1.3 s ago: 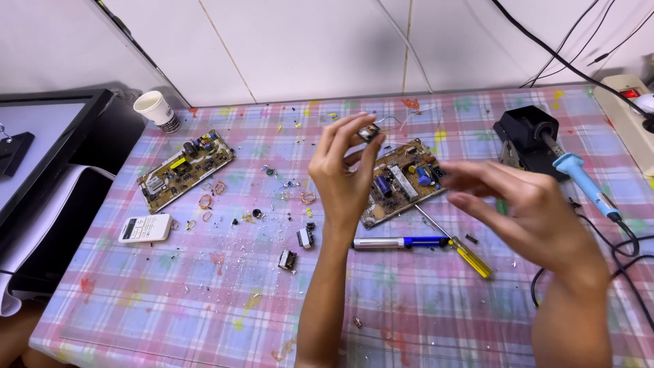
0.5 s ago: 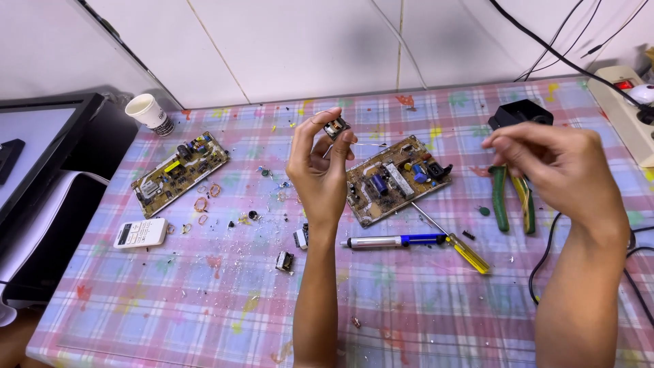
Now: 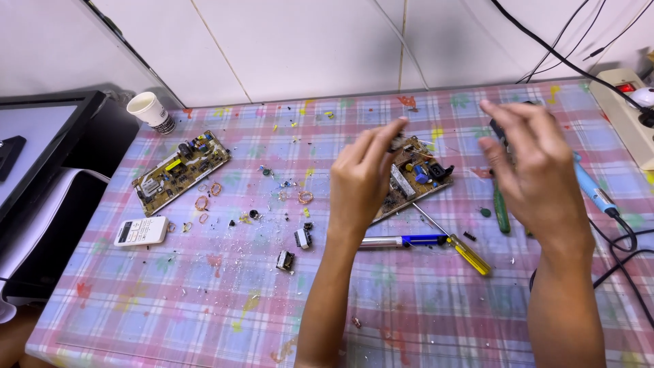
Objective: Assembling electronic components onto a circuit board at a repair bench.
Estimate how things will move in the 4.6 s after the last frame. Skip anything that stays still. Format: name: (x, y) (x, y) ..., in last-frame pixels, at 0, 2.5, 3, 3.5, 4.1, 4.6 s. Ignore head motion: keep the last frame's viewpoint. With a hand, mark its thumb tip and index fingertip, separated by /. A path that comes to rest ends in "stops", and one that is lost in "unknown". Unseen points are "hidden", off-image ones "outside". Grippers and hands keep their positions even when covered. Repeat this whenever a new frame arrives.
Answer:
small black transformer: (394, 139) (393, 151) (375, 142) (402, 156) (394, 150) (405, 149)
thin copper wire: hidden (557, 129) hidden hidden (526, 104) (508, 123)
left hand: (388, 149)/(401, 122) (388, 162)/(401, 127) (380, 154)/(382, 121) (399, 163)/(410, 140) (391, 157)/(395, 138) (409, 156)/(405, 139)
right hand: (485, 147)/(482, 110) (601, 151)/(612, 175) unknown

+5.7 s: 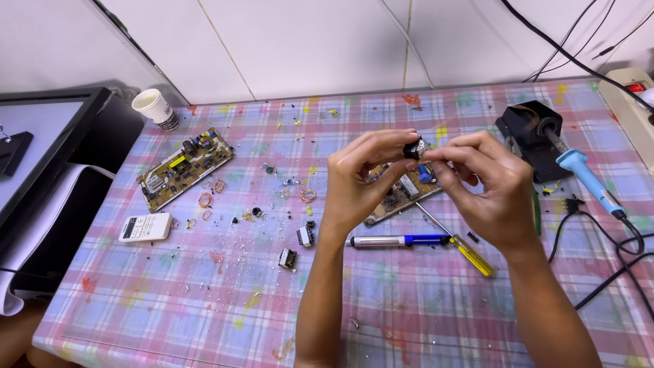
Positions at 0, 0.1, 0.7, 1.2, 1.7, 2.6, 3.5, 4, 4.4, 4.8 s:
small black transformer: (414, 149) (418, 151) (421, 154) (426, 160) (432, 162) (430, 163) (439, 147) (423, 147) (419, 146) (419, 143)
thin copper wire: (511, 110) (486, 120) (447, 113) (444, 158) hidden hidden (451, 123) (408, 114) (413, 116) (418, 118)
left hand: (417, 165)/(415, 139) (417, 167)/(416, 139) (423, 164)/(422, 139) (429, 171)/(425, 147) (433, 175)/(433, 148) (432, 175)/(432, 150) (433, 154)/(443, 137) (429, 164)/(429, 131) (426, 158)/(428, 133) (423, 155)/(426, 134)
right hand: (436, 160)/(430, 155) (448, 159)/(439, 146) (462, 165)/(464, 136) (455, 164)/(458, 158) (454, 163)/(451, 163) (455, 162)/(453, 161) (449, 160)/(441, 153) (444, 163)/(443, 161) (436, 163)/(441, 160) (442, 196)/(439, 189)

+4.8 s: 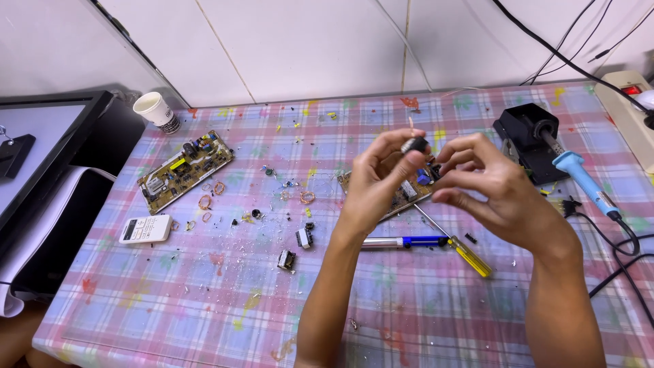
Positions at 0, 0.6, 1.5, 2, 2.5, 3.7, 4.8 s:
small black transformer: (414, 145) (397, 138) (429, 157) (329, 125) (381, 129) (417, 144) (324, 121)
thin copper wire: (413, 121) (412, 124) (410, 128) hidden hidden (354, 99) (528, 117)
left hand: (418, 157)/(420, 136) (402, 149)/(407, 128) (431, 168)/(431, 144) (319, 131)/(326, 115) (384, 136)/(378, 112) (409, 149)/(428, 132) (311, 127)/(334, 111)
right hand: (436, 197)/(433, 190) (447, 227)/(441, 210) (443, 192)/(444, 180) unknown

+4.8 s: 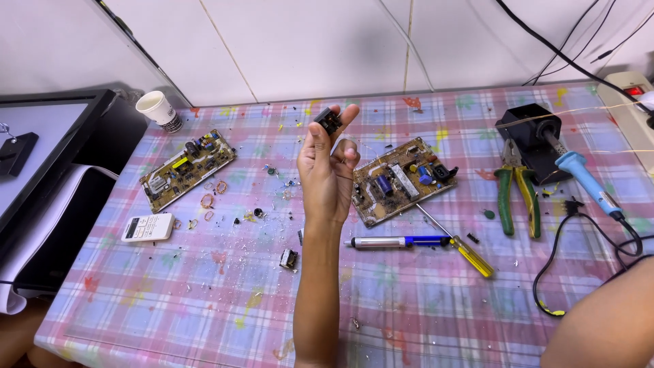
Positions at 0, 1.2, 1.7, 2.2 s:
small black transformer: (328, 121) (404, 138) (399, 136) (397, 146)
thin copper wire: (531, 119) (458, 152) (490, 155) (439, 128)
left hand: (315, 126)/(338, 111) (392, 146)/(419, 131) (396, 149)/(402, 131) (404, 152)/(399, 136)
right hand: (633, 124)/(629, 115) (448, 171)/(446, 165) (443, 174)/(437, 163) (440, 208)/(440, 209)

